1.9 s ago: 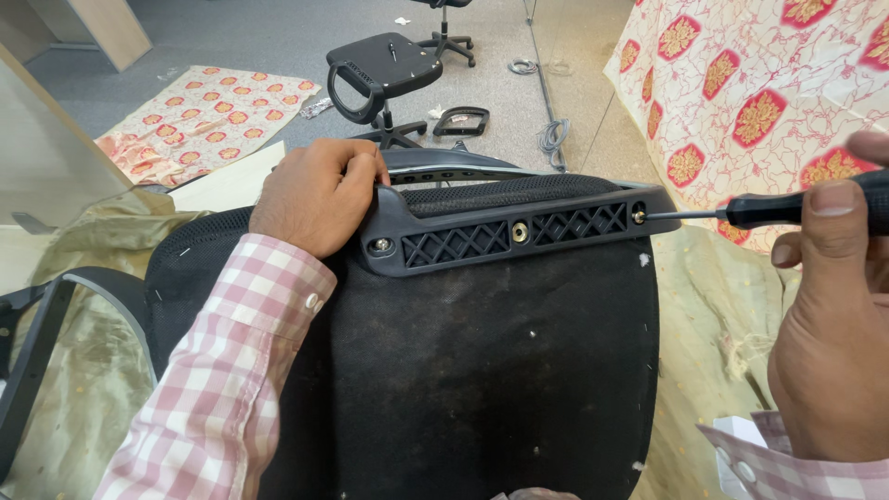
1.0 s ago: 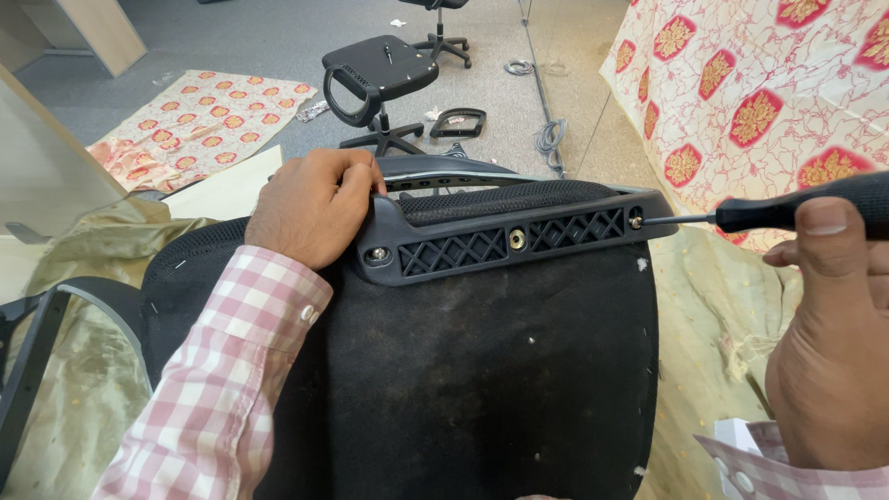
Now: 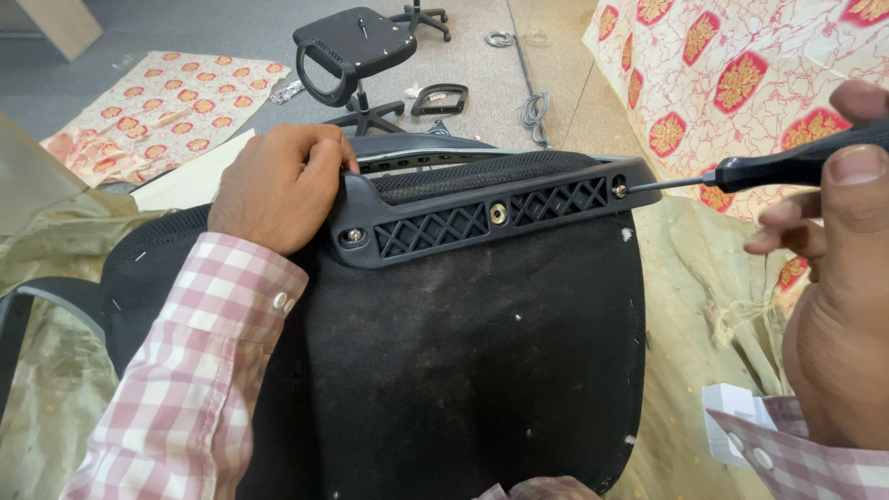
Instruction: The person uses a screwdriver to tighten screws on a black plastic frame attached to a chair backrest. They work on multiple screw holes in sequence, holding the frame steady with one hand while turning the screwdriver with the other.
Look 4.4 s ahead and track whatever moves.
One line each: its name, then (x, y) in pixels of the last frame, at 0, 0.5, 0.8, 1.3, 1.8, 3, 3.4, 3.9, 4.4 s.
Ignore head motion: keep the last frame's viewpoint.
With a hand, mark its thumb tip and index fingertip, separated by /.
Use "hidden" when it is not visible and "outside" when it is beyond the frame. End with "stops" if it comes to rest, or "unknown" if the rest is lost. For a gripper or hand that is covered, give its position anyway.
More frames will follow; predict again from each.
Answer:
black-handled screwdriver: (771, 169) (774, 196) (786, 184) (796, 190) (804, 162) (801, 144) (746, 184) (773, 209) (791, 152)
right hand: (837, 181)/(848, 137) outside/(831, 195) (838, 164)/(860, 164) (819, 194)/(842, 174) (816, 192)/(843, 114) outside (862, 167)/(820, 163) outside/(865, 191) outside

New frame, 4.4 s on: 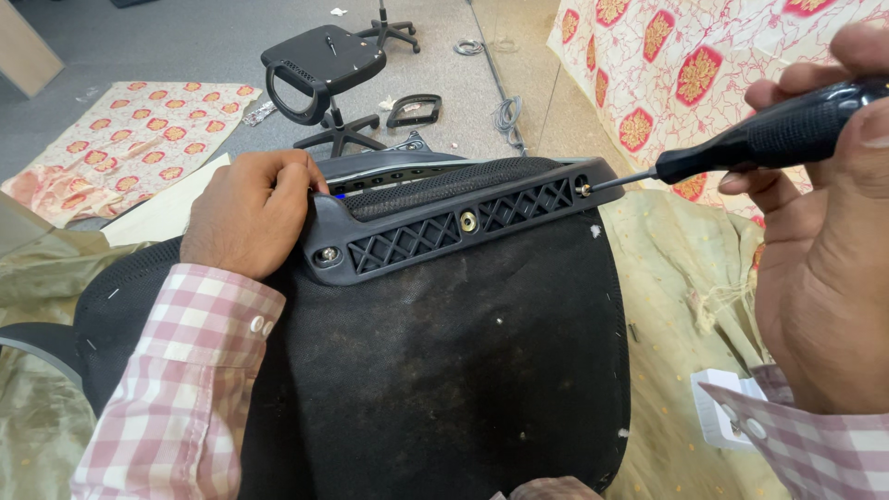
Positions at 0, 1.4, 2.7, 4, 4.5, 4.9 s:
black-handled screwdriver: (729, 150) (708, 154) (750, 160) (754, 168) (736, 191) (750, 163)
right hand: outside/(831, 117) outside/(793, 99) (859, 123)/(864, 107) (856, 183)/(818, 149) (806, 186)/(791, 166) (885, 171)/(847, 118)

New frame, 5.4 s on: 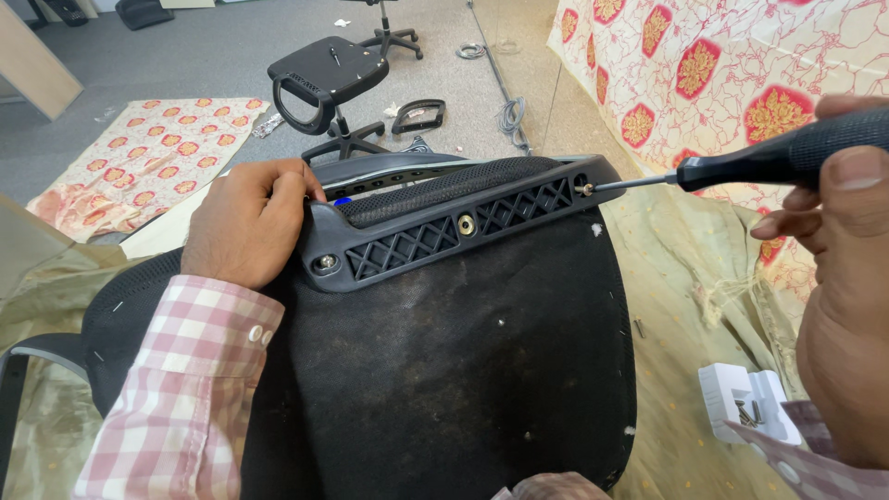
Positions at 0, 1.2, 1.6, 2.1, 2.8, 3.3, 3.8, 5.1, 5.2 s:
black-handled screwdriver: (743, 165) (684, 210) (670, 239) (740, 212) (741, 228) (754, 215) (751, 190) (653, 212) (643, 205)
metal screw: (585, 189) (568, 196) (568, 204) (579, 188) (576, 187) (580, 184) (582, 183) (587, 189) (588, 187)
right hand: (843, 175)/(824, 158) (734, 205)/(730, 199) (721, 226)/(726, 180) (760, 253)/(755, 227) (733, 252)/(758, 198) (732, 240)/(779, 194) (740, 213)/(795, 154) (593, 211)/(610, 190) (583, 206)/(600, 189)

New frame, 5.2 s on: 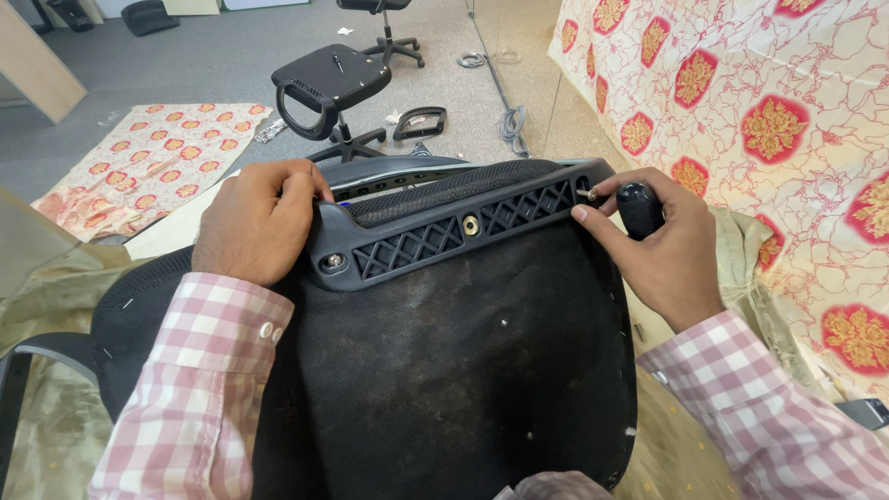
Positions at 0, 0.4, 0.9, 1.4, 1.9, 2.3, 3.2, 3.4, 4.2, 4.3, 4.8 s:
black-handled screwdriver: (640, 211) (674, 196) (758, 422) (732, 436) (698, 441) (683, 320) (401, 315) (374, 382) (328, 409) (327, 407) (322, 403)
metal screw: (588, 194) (610, 183) (708, 393) (730, 404) (755, 415) hidden hidden hidden hidden hidden hidden
right hand: (583, 212)/(599, 197) (629, 181)/(633, 186) (726, 395)/(720, 405) (709, 376)/(706, 385) (673, 386)/(673, 392) (671, 312)/(672, 282) (373, 372)/(401, 279) (356, 416)/(353, 362) outside/(304, 478) outside/(307, 476) outside/(317, 467)

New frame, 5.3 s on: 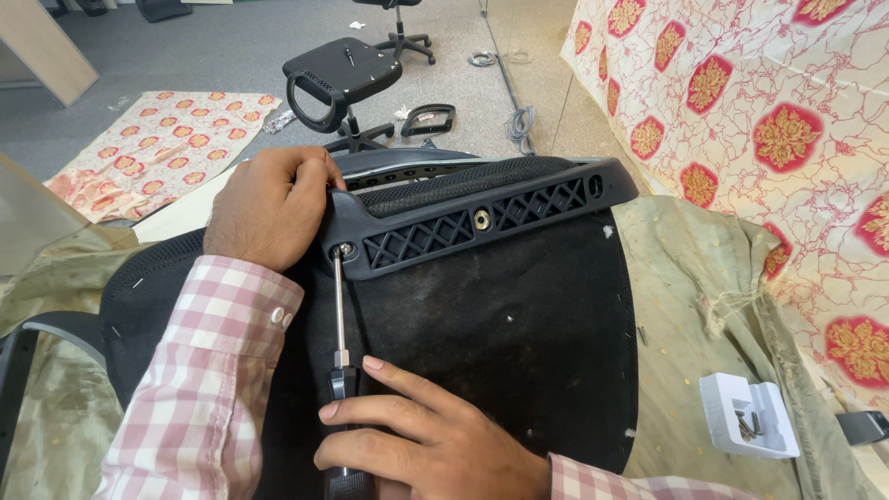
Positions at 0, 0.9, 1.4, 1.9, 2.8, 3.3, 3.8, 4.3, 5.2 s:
black-handled screwdriver: (344, 397) (357, 391) (358, 392) (351, 386) (360, 385) (376, 376) (380, 360) (379, 337) (319, 335)
right hand: (359, 482)/(334, 461) outside/(353, 488) outside/(348, 499) outside outside/(355, 496) outside/(386, 451) (355, 442)/(430, 355) (366, 390)/(438, 312) (333, 377)/(347, 318)

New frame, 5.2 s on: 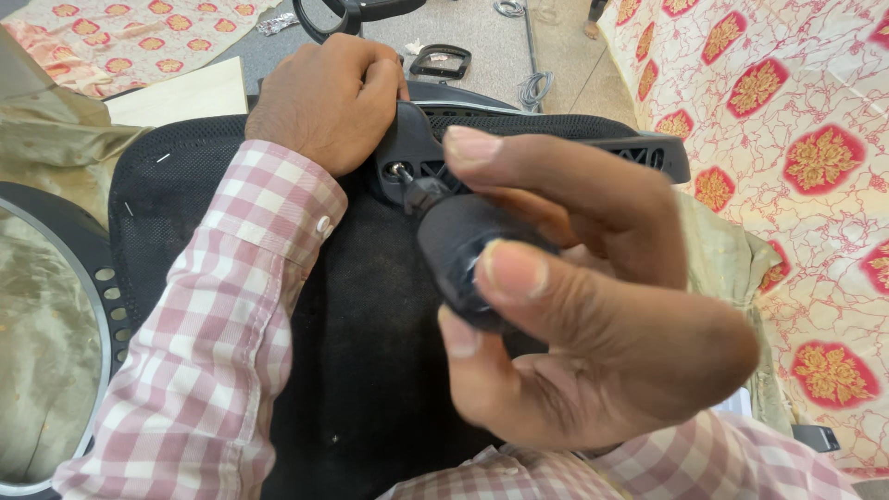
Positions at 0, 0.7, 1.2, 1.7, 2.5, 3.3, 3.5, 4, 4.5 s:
black-handled screwdriver: (451, 233) (544, 219) (487, 194) (486, 208) (478, 207) (429, 237) (420, 246) (457, 233) (478, 165)
right hand: (447, 287)/(504, 217) (620, 288)/(571, 242) (575, 257)/(547, 217) (686, 256)/(561, 239) (420, 286)/(534, 183) (375, 345)/(515, 255) (392, 312)/(472, 222) (471, 302)/(499, 203) (470, 214)/(580, 143)

